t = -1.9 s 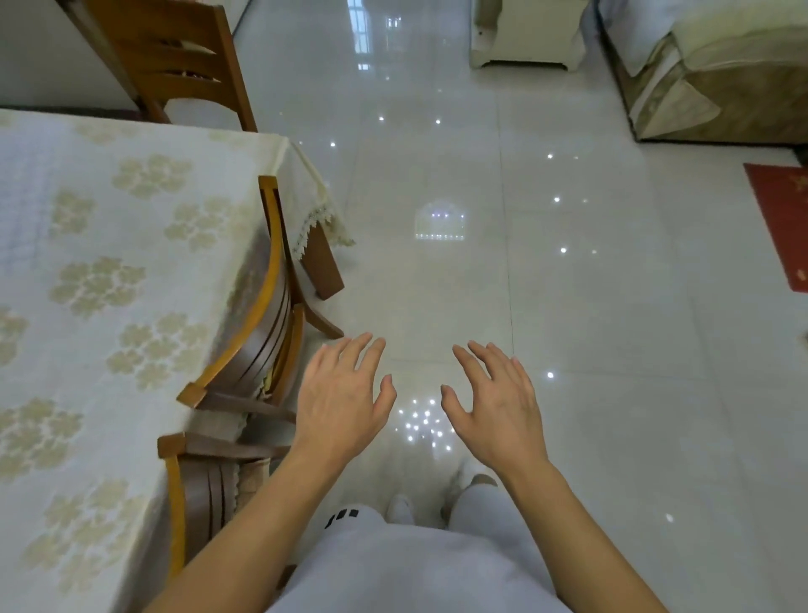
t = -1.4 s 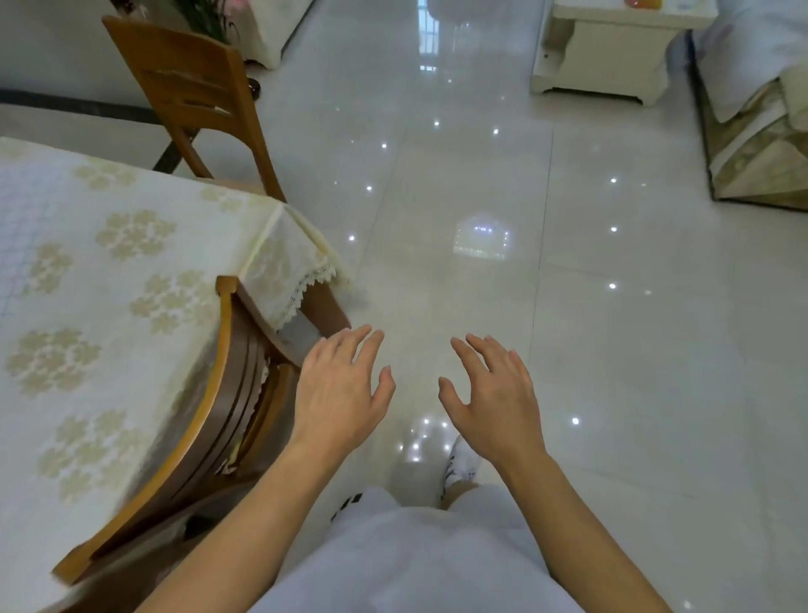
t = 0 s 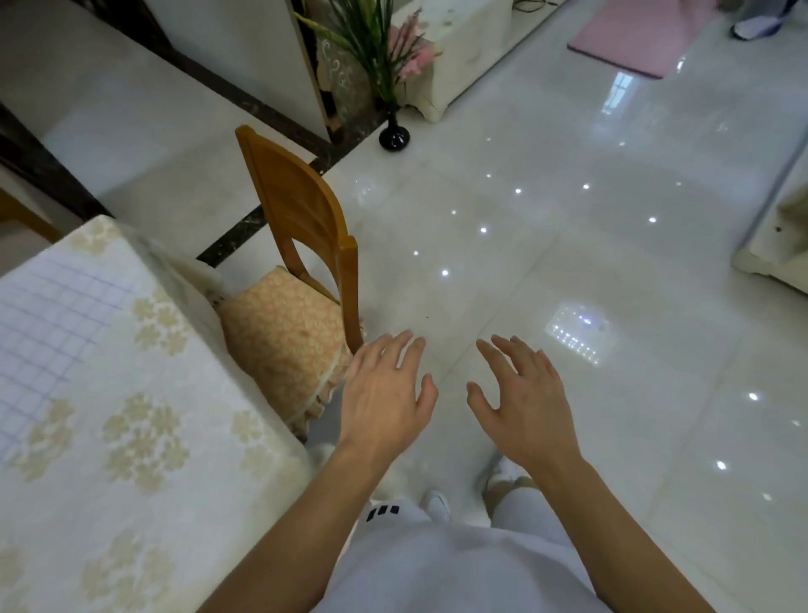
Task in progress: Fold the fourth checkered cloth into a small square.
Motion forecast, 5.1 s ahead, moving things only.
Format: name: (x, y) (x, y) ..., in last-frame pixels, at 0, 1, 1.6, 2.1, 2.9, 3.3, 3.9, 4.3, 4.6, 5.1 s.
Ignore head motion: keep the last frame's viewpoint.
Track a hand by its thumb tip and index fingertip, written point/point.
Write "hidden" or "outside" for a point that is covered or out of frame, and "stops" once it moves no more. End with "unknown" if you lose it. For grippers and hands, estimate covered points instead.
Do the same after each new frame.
white checkered cloth: (44, 339) (44, 339) (44, 339) (44, 339) (44, 339) (44, 339) (44, 339) (44, 339) (12, 356) (19, 355)
left hand: (426, 374)/(414, 346) (420, 135)/(400, 134) (307, 82)/(291, 89) (227, 59)/(214, 78) (121, 90)/(106, 110) (93, 157)/(90, 185) (47, 233)/(41, 258) (83, 264)/(65, 290) (96, 262)/(67, 293) (100, 268)/(82, 289)
right hand: (474, 383)/(485, 348) (448, 129)/(438, 116) (324, 72)/(311, 61) (248, 69)/(229, 59) (113, 71)/(98, 89) (80, 136)/(62, 158) (6, 213)/outside (44, 246)/(39, 273) (68, 258)/(51, 288) (72, 260)/(63, 279)

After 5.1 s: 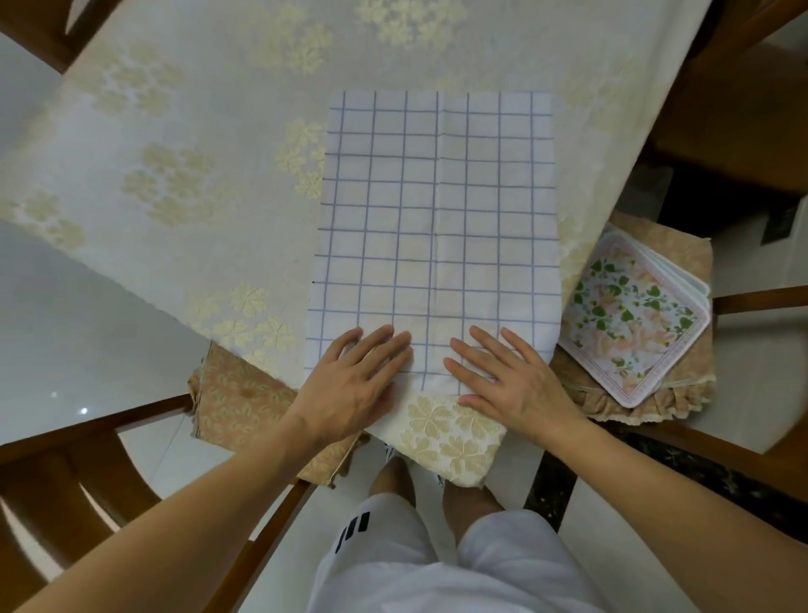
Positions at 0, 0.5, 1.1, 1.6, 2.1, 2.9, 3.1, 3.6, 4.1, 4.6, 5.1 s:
white checkered cloth: (436, 236) (435, 240) (435, 245) (425, 271) (433, 300) (425, 279) (430, 269) (427, 269) (428, 261) (423, 251) (422, 238)
left hand: (392, 388)/(403, 347) (388, 392)/(401, 350) (385, 387)/(401, 357) (365, 422)/(377, 387) (367, 464)/(372, 428) (350, 281)/(361, 275) (355, 226)/(365, 220) (355, 180)/(368, 162) (360, 161)/(370, 144) (373, 220)/(365, 185) (387, 275)/(376, 212)
right hand: (462, 391)/(452, 355) (460, 391)/(451, 363) (465, 388)/(459, 371) (498, 427)/(472, 394) (524, 469)/(488, 430) (512, 298)/(493, 257) (513, 262)/(495, 223) (515, 218)/(493, 163) (501, 161)/(499, 134) (475, 203)/(498, 169) (458, 248)/(483, 193)

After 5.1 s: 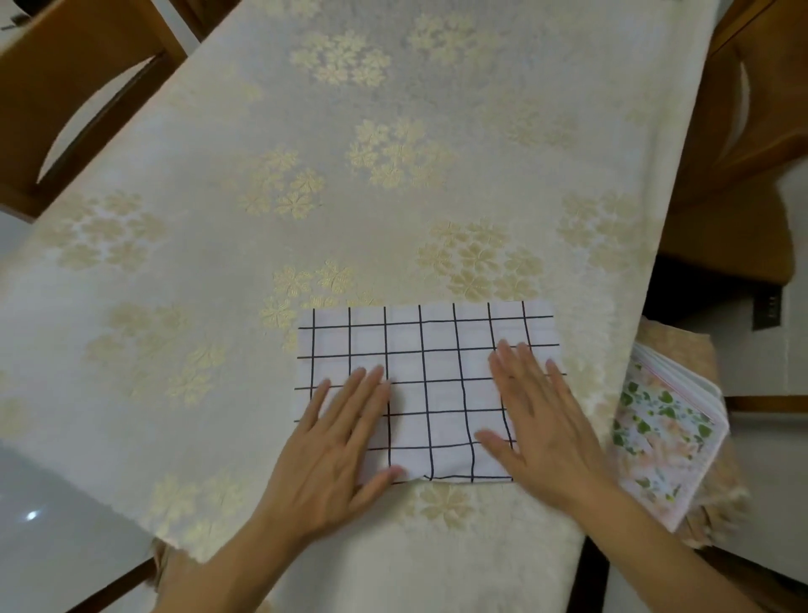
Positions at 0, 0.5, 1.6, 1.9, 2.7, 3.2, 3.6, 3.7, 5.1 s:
white checkered cloth: (429, 392) (433, 392) (435, 398) (439, 399) (436, 402) (438, 397) (437, 396) (438, 399) (434, 414)
left hand: (397, 462)/(381, 384) (387, 476)/(396, 419) (390, 376)/(373, 322) (399, 406)/(377, 347) (399, 419)/(372, 356) (394, 356)/(363, 303) (393, 353)/(361, 303) (387, 352)/(356, 303) (319, 434)/(308, 427)
right hand: (478, 425)/(499, 356) (475, 482)/(472, 417) (499, 372)/(526, 316) (483, 393)/(523, 330) (495, 409)/(536, 348) (487, 353)/(527, 301) (488, 351)/(525, 299) (488, 351)/(524, 299) (317, 380)/(311, 385)

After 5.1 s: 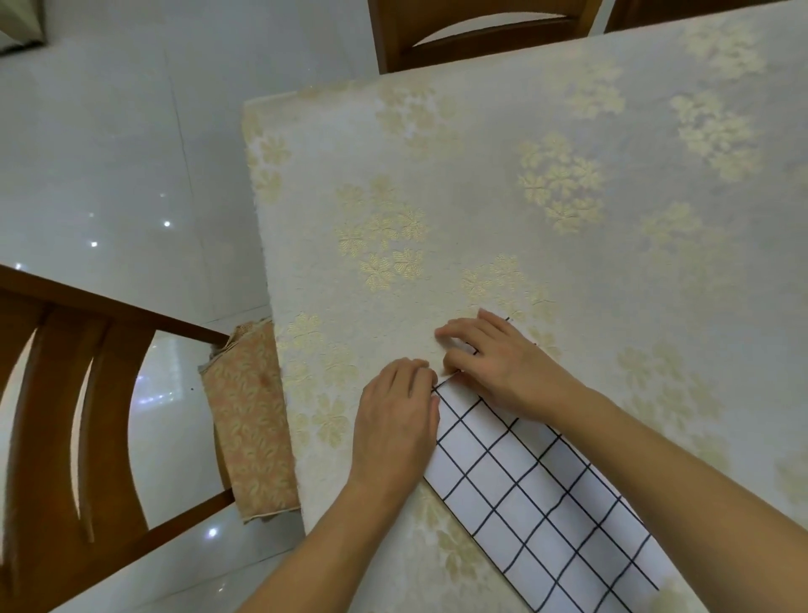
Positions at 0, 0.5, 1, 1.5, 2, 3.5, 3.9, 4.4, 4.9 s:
white checkered cloth: (530, 487) (513, 467) (447, 412) (440, 404) (454, 408) (445, 427) (447, 419) (445, 419) (457, 424)
left hand: (430, 401)/(429, 388) (408, 363)/(409, 364) (354, 297)/(348, 297) (340, 311)/(359, 284) (419, 531)/(457, 466) (432, 418)/(407, 355) (449, 461)/(426, 389) (423, 444)/(411, 371) (465, 373)/(495, 342)
right hand: (465, 363)/(457, 362) (448, 354)/(435, 342) (394, 307)/(395, 304) (424, 269)/(414, 274) (530, 436)/(498, 421) (440, 375)/(469, 316) (443, 415)/(483, 356) (461, 421)/(516, 368) (521, 419)/(555, 388)

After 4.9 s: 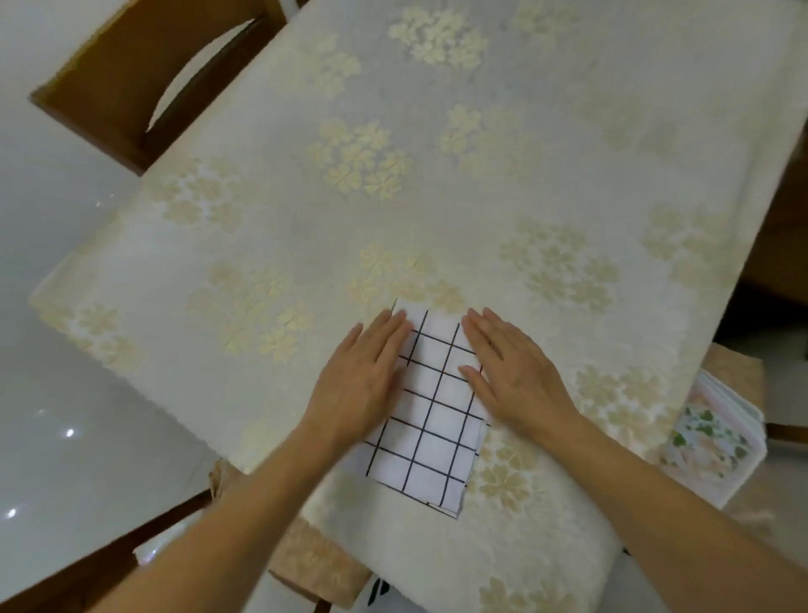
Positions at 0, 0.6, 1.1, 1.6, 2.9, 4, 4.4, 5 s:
white checkered cloth: (427, 407) (424, 411) (450, 398) (465, 371) (471, 392) stops
left hand: (401, 367)/(404, 324) (417, 323)/(424, 317) (436, 321)/(433, 314) (463, 292)/(458, 284) (438, 413)/(449, 373) (448, 396)/(444, 342) (470, 396)/(461, 345) (405, 372)/(391, 355)
right hand: (465, 363)/(471, 318) (465, 342)/(469, 325) (478, 325)/(480, 320) (482, 295)/(473, 298) (487, 431)/(478, 386) (491, 408)/(515, 352) (481, 395)/(501, 345) (542, 390)/(556, 368)

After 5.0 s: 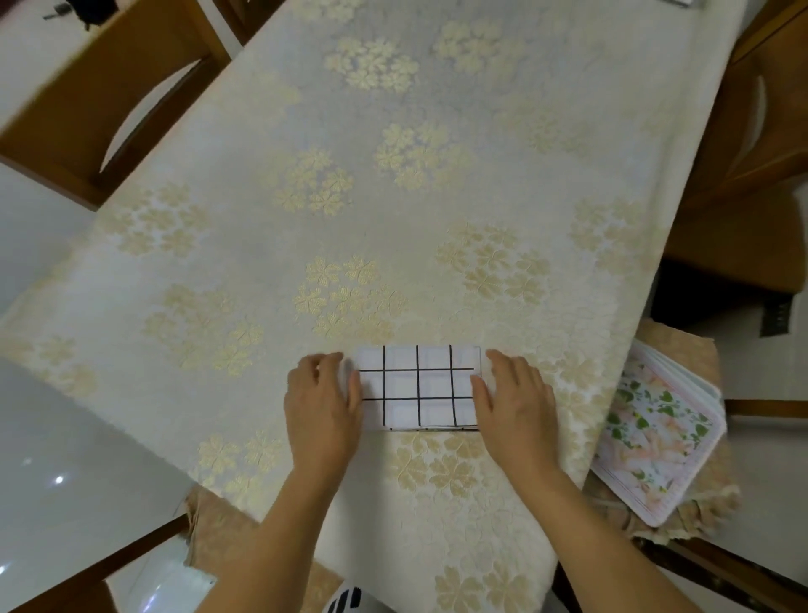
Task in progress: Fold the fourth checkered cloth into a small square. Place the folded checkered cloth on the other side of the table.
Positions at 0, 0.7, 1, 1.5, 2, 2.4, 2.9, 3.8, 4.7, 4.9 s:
white checkered cloth: (418, 387) (417, 387) (420, 390) (423, 409) (445, 477) (501, 589) outside outside outside outside
left hand: (348, 374)/(336, 359) (356, 378)/(350, 387) (359, 384)/(361, 395) (356, 398)/(369, 403) (353, 449)/(360, 494) (383, 599)/outside outside outside outside outside
right hand: (478, 380)/(492, 358) (467, 372)/(469, 389) (475, 375)/(477, 390) (480, 394)/(475, 388) (506, 454)/(486, 451) (563, 509)/(601, 567) outside outside outside outside

